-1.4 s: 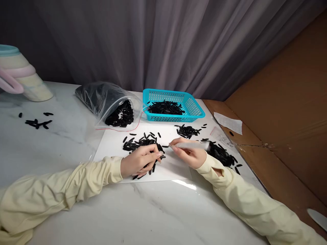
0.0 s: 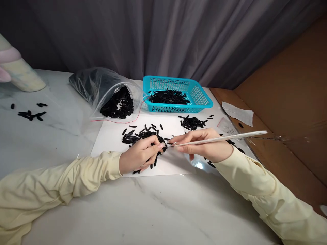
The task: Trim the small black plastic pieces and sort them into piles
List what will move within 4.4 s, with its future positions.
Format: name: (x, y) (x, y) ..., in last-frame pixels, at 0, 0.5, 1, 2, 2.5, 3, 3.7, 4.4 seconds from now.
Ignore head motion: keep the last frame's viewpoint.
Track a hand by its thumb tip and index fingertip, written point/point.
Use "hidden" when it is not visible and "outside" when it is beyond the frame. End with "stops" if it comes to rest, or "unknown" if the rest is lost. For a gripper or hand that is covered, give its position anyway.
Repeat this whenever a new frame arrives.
long white wrapped craft knife: (217, 140) (211, 139) (205, 138) (234, 157) (239, 166) (216, 193) (201, 197) (243, 166)
small black plastic piece: (165, 148) (167, 152) (168, 159) (167, 159) (166, 160) (162, 151) (162, 153) (165, 156)
left hand: (164, 144)/(160, 152) (166, 148)/(159, 155) (168, 154)/(161, 160) (168, 151)/(163, 160) (169, 152)/(162, 162) (165, 141)/(158, 152) (160, 145)/(162, 151) (167, 146)/(162, 156)
right hand: (176, 149)/(181, 149) (172, 153)/(185, 153) (174, 157)/(178, 157) (179, 162)/(177, 162) (178, 163)/(173, 164) (175, 159)/(170, 164) (171, 160)/(167, 162) (177, 160)/(185, 165)

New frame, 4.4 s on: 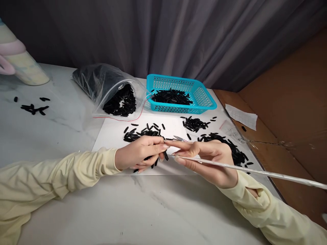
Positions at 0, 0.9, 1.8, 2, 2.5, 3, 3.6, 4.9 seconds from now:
long white wrapped craft knife: (248, 170) (234, 202) (215, 199) (221, 196) (196, 172) (182, 152) stops
left hand: (168, 145)/(163, 155) (165, 153)/(170, 159) (161, 149)/(161, 152) (167, 146)/(159, 158) (170, 150)/(162, 163) (169, 151)/(159, 161) (165, 156)/(156, 166) (167, 154)/(167, 160)
right hand: (178, 160)/(186, 166) (177, 165)/(177, 176) (175, 159)/(174, 168) (178, 154)/(176, 161) (182, 143)/(174, 143) (174, 169)/(177, 166) (168, 166)/(171, 172) (178, 159)/(175, 160)

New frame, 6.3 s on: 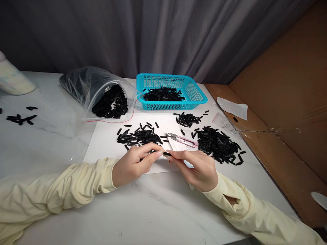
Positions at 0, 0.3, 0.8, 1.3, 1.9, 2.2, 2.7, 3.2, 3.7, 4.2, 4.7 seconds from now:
small black plastic piece: (167, 154) (166, 154) (166, 154) (166, 154) (166, 154) (166, 154) (166, 155) (175, 95) hidden hidden hidden
handful of black plastic pieces: (146, 155) (146, 155) (146, 156) (146, 156) (145, 157) (145, 157) (145, 157) (140, 150) (137, 146) (147, 146) (147, 145)
left hand: (160, 153)/(164, 156) (158, 153)/(164, 157) (159, 154)/(167, 154) (159, 154)/(166, 153) (158, 155)/(166, 153) (159, 154)/(165, 156) (159, 155)/(166, 154) (152, 133)/(162, 145) (144, 122)/(138, 145) (163, 145)/(159, 152) (161, 147)/(160, 148)
right hand: (172, 156)/(170, 158) (172, 157)/(171, 158) (176, 157)/(172, 160) (176, 157)/(173, 161) (176, 156)/(172, 160) (174, 157)/(173, 161) (175, 156)/(174, 162) (178, 98)/(178, 102) (135, 145)/(136, 142) (169, 153)/(171, 151) (165, 151)/(166, 148)

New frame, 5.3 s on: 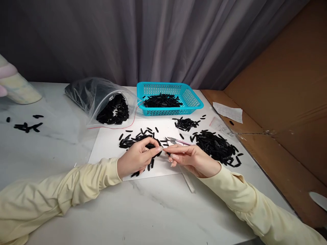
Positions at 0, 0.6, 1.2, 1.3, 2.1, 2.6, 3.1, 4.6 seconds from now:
handful of black plastic pieces: (148, 147) (146, 154) (145, 153) (145, 153) (145, 152) (145, 152) hidden (147, 154)
left hand: (162, 147)/(159, 150) (162, 154)/(162, 157) (161, 152)/(161, 158) (161, 152)/(161, 158) (161, 151)/(161, 157) (161, 150)/(162, 155) (162, 147)/(162, 160) (163, 157)/(160, 156)
right hand: (172, 158)/(165, 151) (172, 150)/(169, 152) (170, 153)/(172, 159) (170, 154)/(171, 159) (170, 153)/(170, 157) (171, 151)/(172, 155) (173, 150)/(172, 154) (167, 160)/(169, 153)

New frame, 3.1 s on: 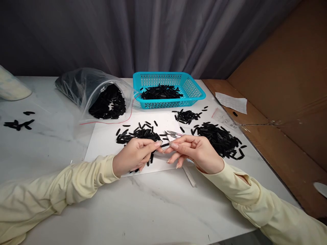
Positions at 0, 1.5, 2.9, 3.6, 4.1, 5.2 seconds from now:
long white wrapped craft knife: (185, 168) (185, 168) (185, 168) (186, 162) (200, 130) (205, 163)
small black plastic piece: (165, 145) (165, 148) (161, 149) (157, 142) (156, 146) (159, 149)
handful of black plastic pieces: hidden (145, 150) (145, 147) (138, 153) (137, 155) (142, 161)
left hand: (161, 142)/(162, 155) (162, 152)/(160, 151) (161, 146)/(165, 153) (154, 145)/(157, 150) (155, 146)/(154, 152) (160, 141)/(154, 163)
right hand: (172, 145)/(172, 148) (166, 155)/(169, 147) (183, 149)/(179, 144) (179, 143)/(180, 144) (171, 140)/(176, 146) (158, 146)/(175, 159)

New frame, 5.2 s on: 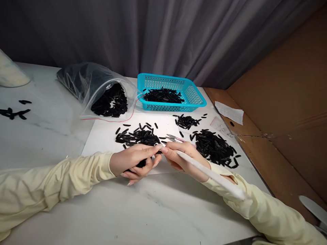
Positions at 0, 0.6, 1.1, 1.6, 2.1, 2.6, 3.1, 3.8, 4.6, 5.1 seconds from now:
long white wrapped craft knife: (203, 169) (219, 126) (219, 128) (204, 137) (207, 139) (209, 141) (208, 140) (209, 140) (208, 138) (211, 138)
small black plastic piece: (159, 152) (157, 147) stops
left hand: (162, 145)/(154, 166) (156, 143)/(149, 156) (155, 143)/(148, 154) (155, 144)/(154, 156) (154, 147)/(154, 157) (155, 147)/(158, 156) (154, 148)/(157, 157) (154, 150)/(155, 160) stops
right hand: (160, 149)/(175, 163) (176, 125)/(169, 140) (175, 130)/(180, 134) (168, 141)/(176, 145) (169, 143)/(176, 148) (169, 140)/(175, 147) (168, 140)/(173, 145) (167, 140)/(173, 145) (168, 142)/(171, 145) (167, 142)/(174, 146)

